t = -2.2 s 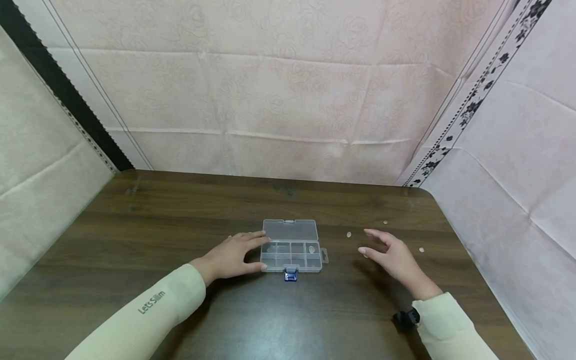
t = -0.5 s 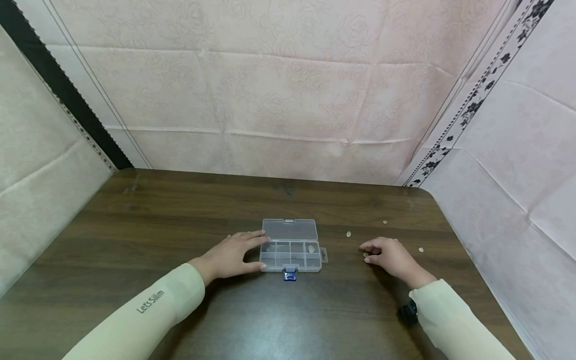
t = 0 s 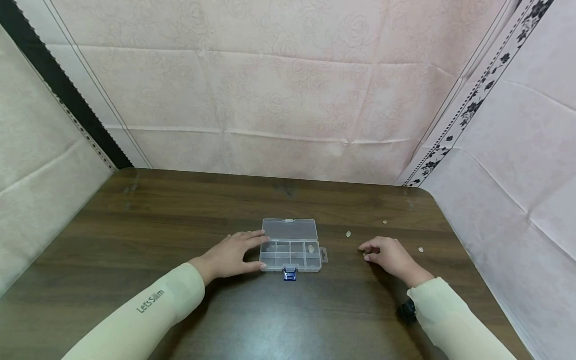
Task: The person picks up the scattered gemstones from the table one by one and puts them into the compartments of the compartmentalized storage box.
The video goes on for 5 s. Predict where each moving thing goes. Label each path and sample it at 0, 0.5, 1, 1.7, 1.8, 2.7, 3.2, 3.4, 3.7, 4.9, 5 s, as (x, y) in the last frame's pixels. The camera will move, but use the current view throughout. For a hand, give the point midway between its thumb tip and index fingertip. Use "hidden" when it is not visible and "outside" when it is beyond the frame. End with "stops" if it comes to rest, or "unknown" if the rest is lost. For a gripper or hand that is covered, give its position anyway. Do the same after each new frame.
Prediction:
small greenish gemstone: (364, 253) (362, 251) (359, 246) (345, 237) (343, 236) (307, 234) (287, 236) hidden hidden hidden hidden
right hand: (359, 255) (359, 251) (358, 248) (345, 240) (343, 239) (305, 237) (286, 239) (279, 242) (274, 244) (262, 247) (263, 246)

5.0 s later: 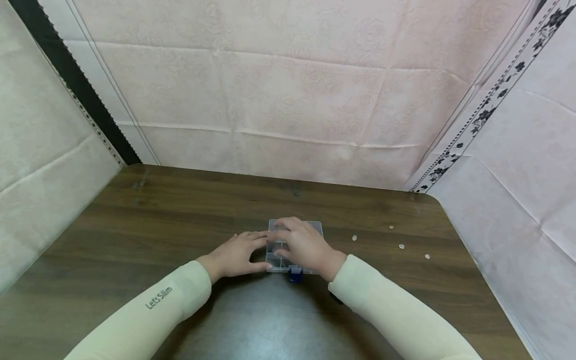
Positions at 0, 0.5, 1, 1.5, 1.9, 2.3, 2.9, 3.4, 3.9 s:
right hand: (269, 246) (281, 242) (301, 243) (329, 238) (351, 233) (369, 233) (394, 235) (409, 238) (417, 242)

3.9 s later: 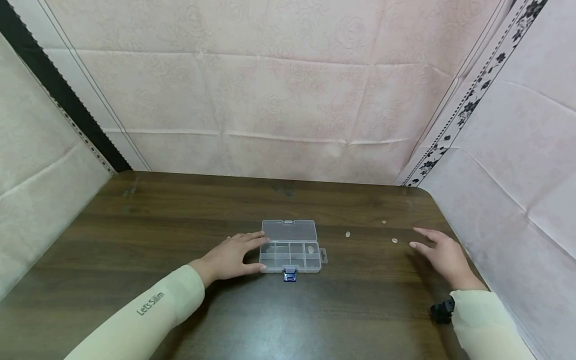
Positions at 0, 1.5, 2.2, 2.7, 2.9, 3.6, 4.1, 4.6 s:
small white gemstone: hidden (420, 248) (419, 245) (416, 243) (415, 240) (403, 229) (383, 226) (363, 229)
right hand: (409, 236) (416, 247) (416, 247) (414, 245) (413, 242) (402, 230) (382, 227) (362, 231)

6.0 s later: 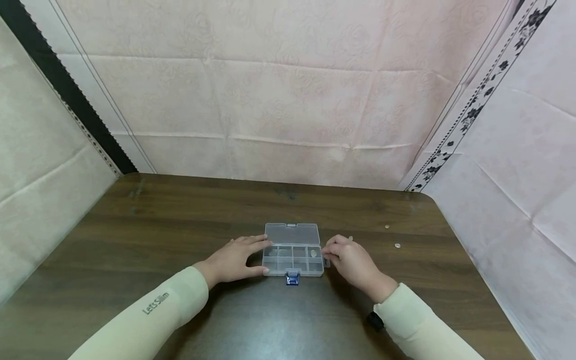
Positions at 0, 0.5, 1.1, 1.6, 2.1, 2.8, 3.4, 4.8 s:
small white gemstone: (323, 253) (313, 259) hidden hidden hidden hidden hidden hidden
right hand: (322, 257) (312, 264) (305, 258) (310, 253) (327, 243) (354, 232) (370, 227) (391, 232)

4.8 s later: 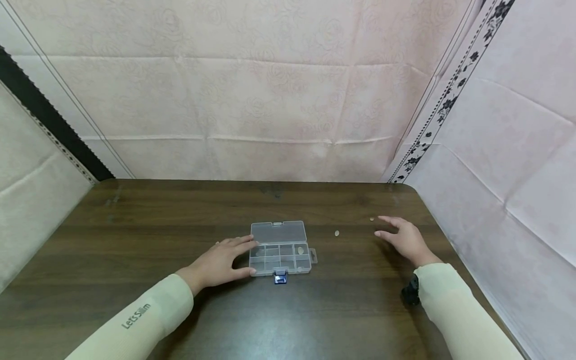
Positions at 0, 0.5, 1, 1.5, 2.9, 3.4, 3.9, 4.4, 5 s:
small white gemstone: hidden hidden hidden (382, 235) (373, 228) (363, 224) (351, 222) (333, 225) (320, 231)
right hand: (375, 225) (377, 228) (378, 232) (377, 234) (371, 228) (363, 226) (350, 223) (332, 226) (319, 233)

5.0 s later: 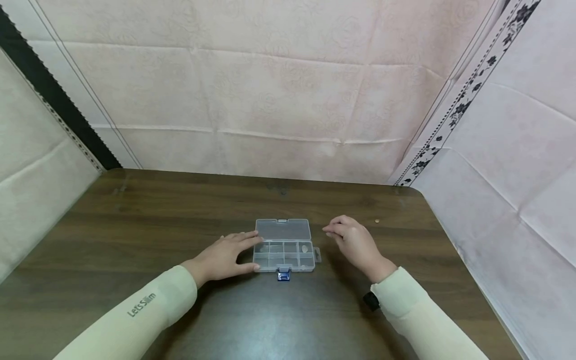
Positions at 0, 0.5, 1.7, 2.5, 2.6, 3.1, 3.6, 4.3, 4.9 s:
small white gemstone: (325, 231) (312, 240) (291, 257) (289, 262) stops
right hand: (324, 233) (309, 244) (289, 259) (288, 250) (290, 249) (302, 239) (316, 234) (329, 229) (335, 229)

